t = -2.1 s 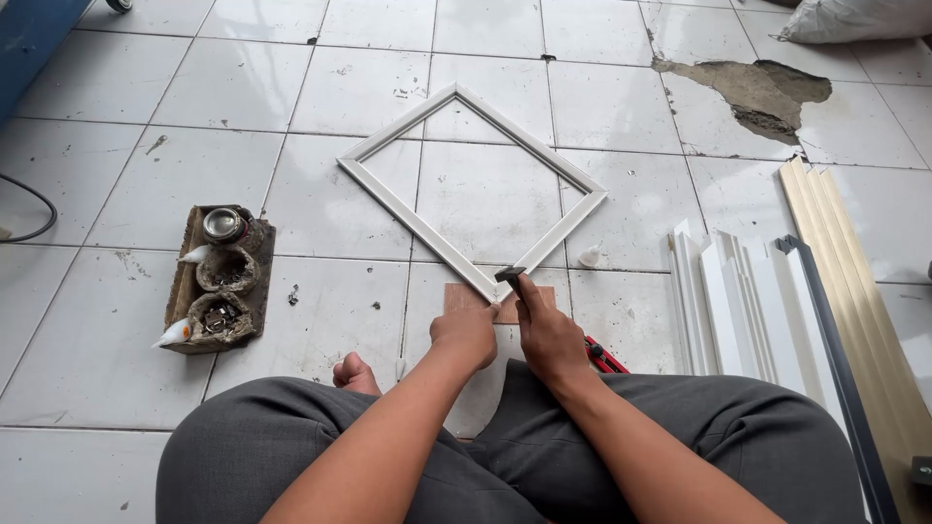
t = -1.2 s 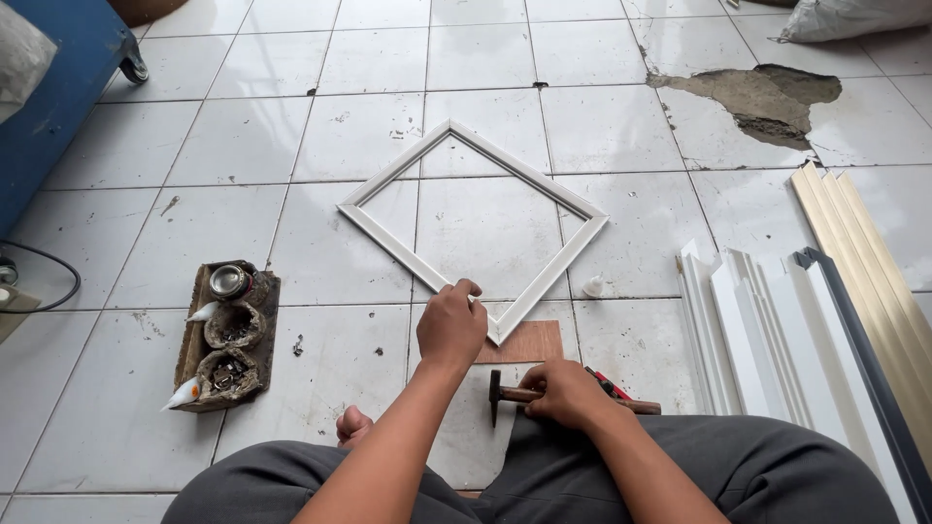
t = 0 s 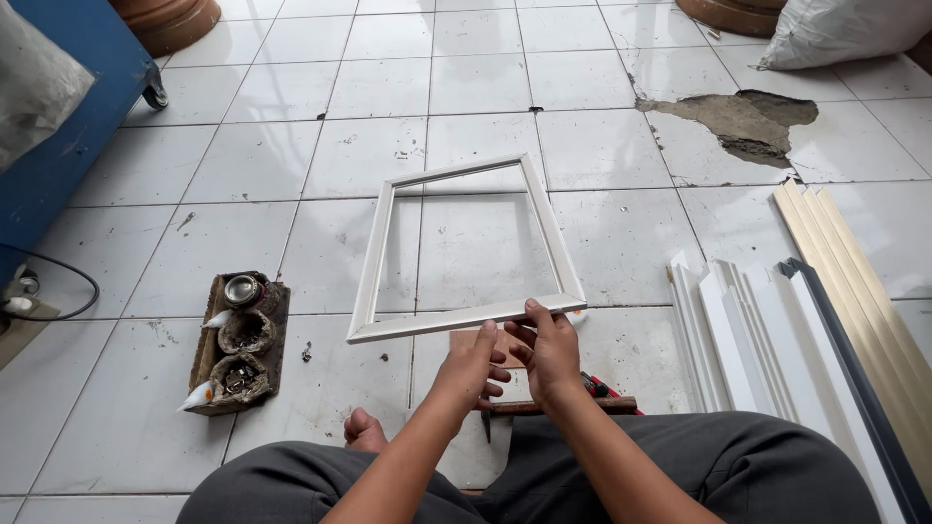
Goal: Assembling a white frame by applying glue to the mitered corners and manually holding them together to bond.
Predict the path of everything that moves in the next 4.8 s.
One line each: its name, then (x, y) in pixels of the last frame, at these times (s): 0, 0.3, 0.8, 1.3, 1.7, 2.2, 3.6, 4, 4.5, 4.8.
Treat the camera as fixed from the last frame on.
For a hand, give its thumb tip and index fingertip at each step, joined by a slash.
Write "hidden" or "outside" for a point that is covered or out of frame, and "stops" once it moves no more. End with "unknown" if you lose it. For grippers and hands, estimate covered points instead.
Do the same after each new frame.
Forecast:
white picture frame: (463, 247) (448, 246) (458, 249) (464, 252) (460, 244) (460, 238) (456, 239) (467, 239) (476, 241) (492, 235)
small white glue bottle: (577, 317) (577, 317) (577, 317) (577, 317) (577, 317) (564, 323) (616, 313) stops
left hand: (490, 322)/(502, 361) (443, 297)/(460, 305) (430, 291)/(429, 302) (434, 300)/(427, 306) (481, 319)/(464, 323) (472, 310)/(469, 326) (477, 317)/(456, 317) (490, 320)/(476, 326) (479, 318)/(490, 349) (486, 397)/(491, 369)
right hand: (530, 302)/(528, 309) (499, 318)/(504, 331) (510, 328)/(510, 379) (510, 338)/(515, 387) (504, 313)/(506, 341) (587, 336)/(555, 311) (606, 333)/(624, 292) (552, 316)/(558, 315) (516, 320)/(516, 334) (526, 318)/(525, 329)

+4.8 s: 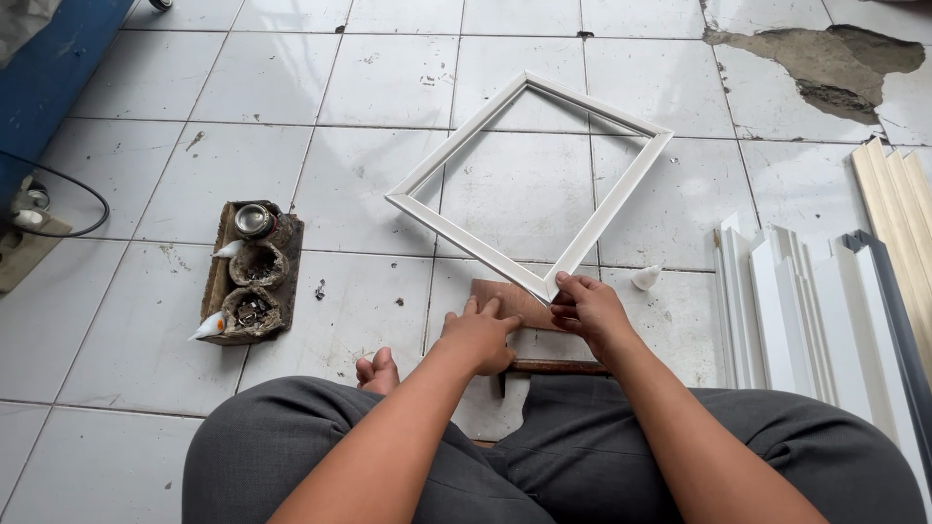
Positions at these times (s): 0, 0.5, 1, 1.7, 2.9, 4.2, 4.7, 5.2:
white picture frame: (533, 183) (536, 182) (534, 183) (513, 190) (479, 220) (521, 179) (525, 182) (520, 193)
left hand: (510, 351)/(516, 324) (524, 311)/(511, 284) (512, 346)/(500, 320) (524, 301)/(512, 287) (455, 248)/(451, 237) (529, 360)/(522, 333) (530, 365)/(524, 337) (474, 298)/(471, 298)
right hand: (560, 275)/(556, 287) (556, 275)/(554, 289) (553, 284)/(556, 293) (539, 298)/(521, 317) (481, 301)/(483, 293) (535, 289)/(527, 260) (535, 295)/(531, 262) (520, 393)/(520, 370)

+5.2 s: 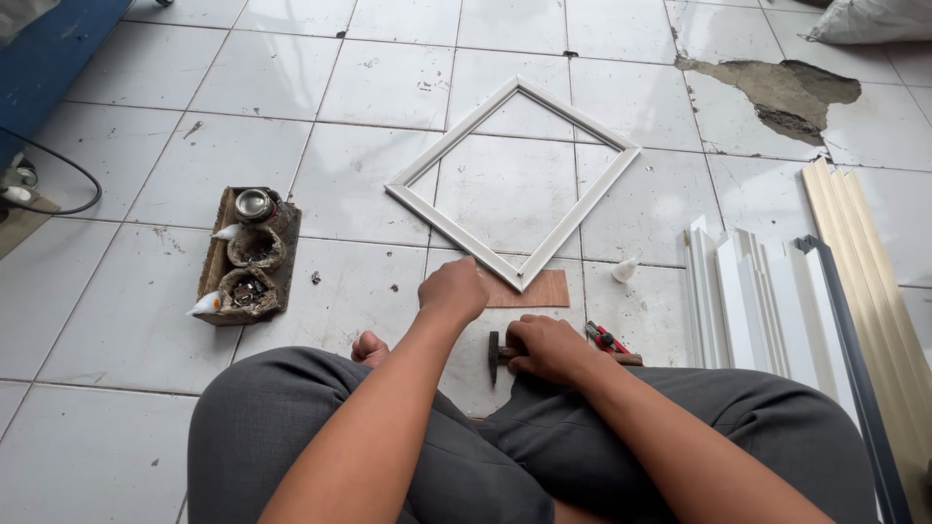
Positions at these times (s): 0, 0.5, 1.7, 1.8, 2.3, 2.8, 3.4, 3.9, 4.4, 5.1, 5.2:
small hammer with wooden handle: (550, 357) (542, 279) (532, 274) (544, 266) (533, 278) (533, 274) (531, 280) (494, 324) (503, 337) stops
left hand: (471, 278)/(467, 280) (520, 334)/(513, 312) (536, 356)/(501, 323) (537, 356)/(501, 325) (539, 355)/(502, 319) (540, 356)/(502, 323) (540, 356)/(502, 319) (478, 266)/(475, 252) (405, 193)/(402, 196) (390, 187)/(386, 182) (408, 200)/(401, 192)
right hand: (515, 365)/(515, 345) (544, 293)/(542, 263) (539, 283)/(531, 255) (546, 276)/(545, 243) (537, 287)/(532, 262) (538, 285)/(533, 258) (533, 287)/(529, 262) (485, 336)/(474, 309) (335, 300)/(322, 292) (384, 275)/(397, 267) (455, 273)/(452, 267)

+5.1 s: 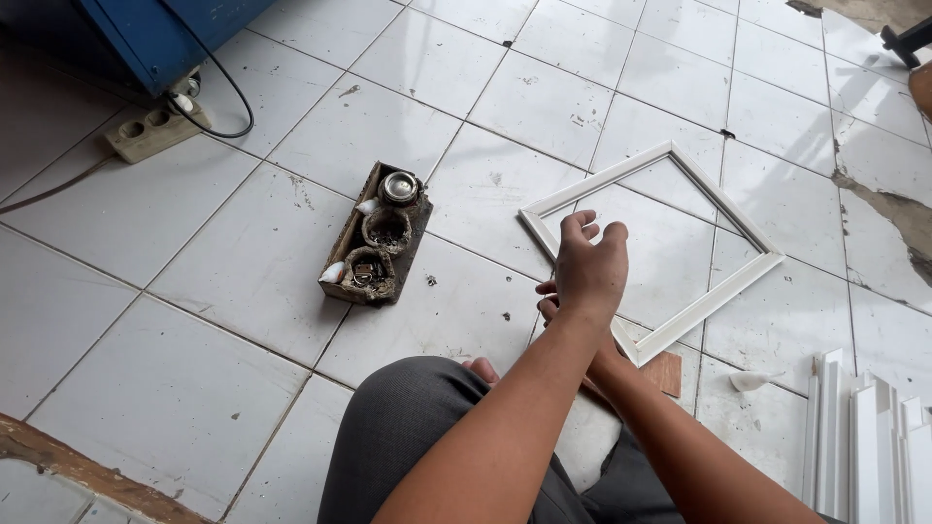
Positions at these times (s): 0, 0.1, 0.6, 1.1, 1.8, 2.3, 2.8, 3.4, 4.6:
white picture frame: (650, 250) (650, 250) (660, 242) (672, 239) (684, 243) (701, 246) (670, 246) (666, 243) (663, 240)
small hammer with wooden handle: (597, 396) (597, 396) (597, 396) (597, 396) (597, 396) (626, 385) (681, 366) (667, 370) (688, 359)
left hand: (617, 232)/(589, 218) (622, 249)/(596, 232) (625, 392)/(628, 357) (627, 385)/(634, 335) (628, 389)/(631, 339) (643, 320)/(635, 322) (623, 345)/(624, 323) (600, 366)/(623, 340) (599, 359)/(622, 340)
right hand: (533, 303)/(539, 296) (606, 327)/(600, 318) (686, 357)/(681, 345) (662, 355)/(655, 348) (653, 357)/(648, 347) (615, 387)/(622, 373) (686, 375)/(686, 385) (683, 388)/(682, 351) (694, 373)/(701, 341)

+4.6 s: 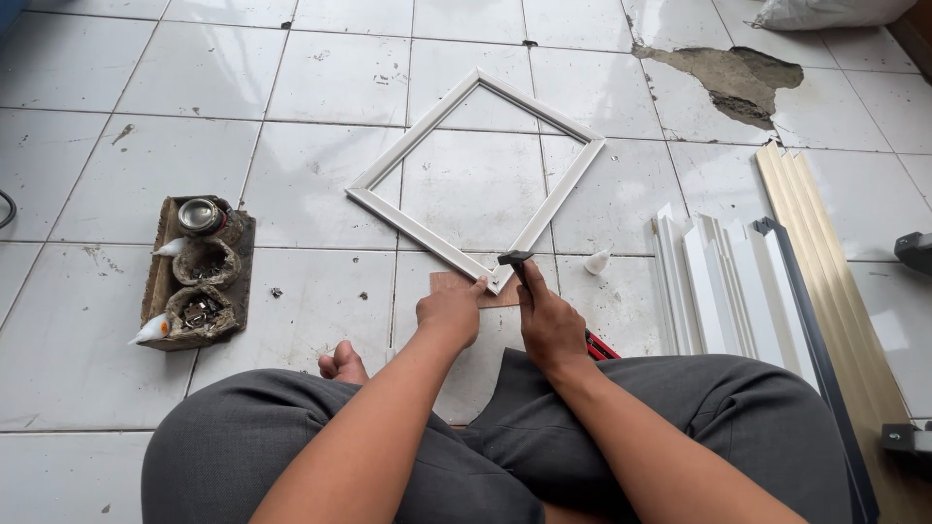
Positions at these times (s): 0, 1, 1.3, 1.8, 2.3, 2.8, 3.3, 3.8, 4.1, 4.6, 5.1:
white picture frame: (479, 178) (477, 180) (472, 180) (470, 189) (477, 167) (521, 47) (433, 114) (430, 187) (437, 191) (436, 184) (444, 181)
small hammer with wooden handle: (524, 278) (510, 294) (518, 283) (519, 304) (508, 303) (535, 320) (503, 305) stops
left hand: (462, 309)/(481, 282) (460, 311)/(478, 283) (458, 312)/(476, 284) (455, 314)/(472, 292) (520, 255)/(500, 232) (559, 124)/(531, 156) (366, 185)/(395, 208) (381, 218)/(405, 238) (413, 227)/(422, 245) (451, 270)/(431, 254) (470, 283)/(441, 254)
right hand: (524, 290)/(524, 258) (515, 304)/(510, 282) (518, 293)/(515, 273) (511, 306)/(513, 290) (488, 307)/(493, 308) (485, 278)/(459, 293) (490, 244)/(472, 259) (475, 280)/(473, 306) (491, 266)/(487, 292) (512, 265)/(528, 266) (506, 273)/(532, 269)

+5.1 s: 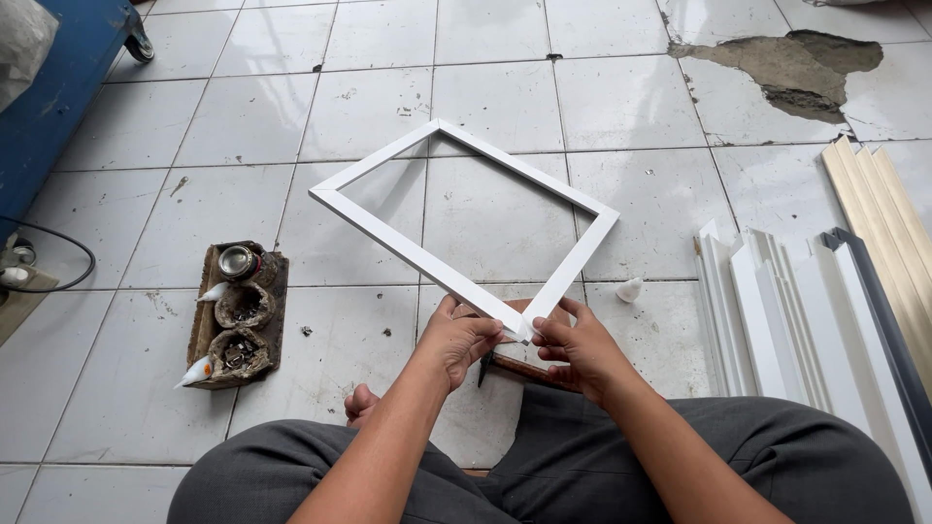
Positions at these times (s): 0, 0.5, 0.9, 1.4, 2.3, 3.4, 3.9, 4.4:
white picture frame: (466, 224) (465, 217) (464, 215) (463, 221) (466, 228) (646, 217) (647, 220) (602, 160)
left hand: (497, 330)/(469, 297) (489, 326)/(472, 295) (524, 334)/(484, 299) (517, 309)/(488, 304) (473, 301)/(456, 302) (501, 272)/(496, 228) (475, 225)/(486, 255) (421, 225)/(455, 263)
right hand: (534, 319)/(565, 307) (566, 315)/(583, 306) (533, 290)/(541, 313) (527, 296)/(530, 320) (531, 306)/(529, 305) (513, 353)/(497, 323) (501, 363)/(496, 337) (560, 322)/(549, 283)

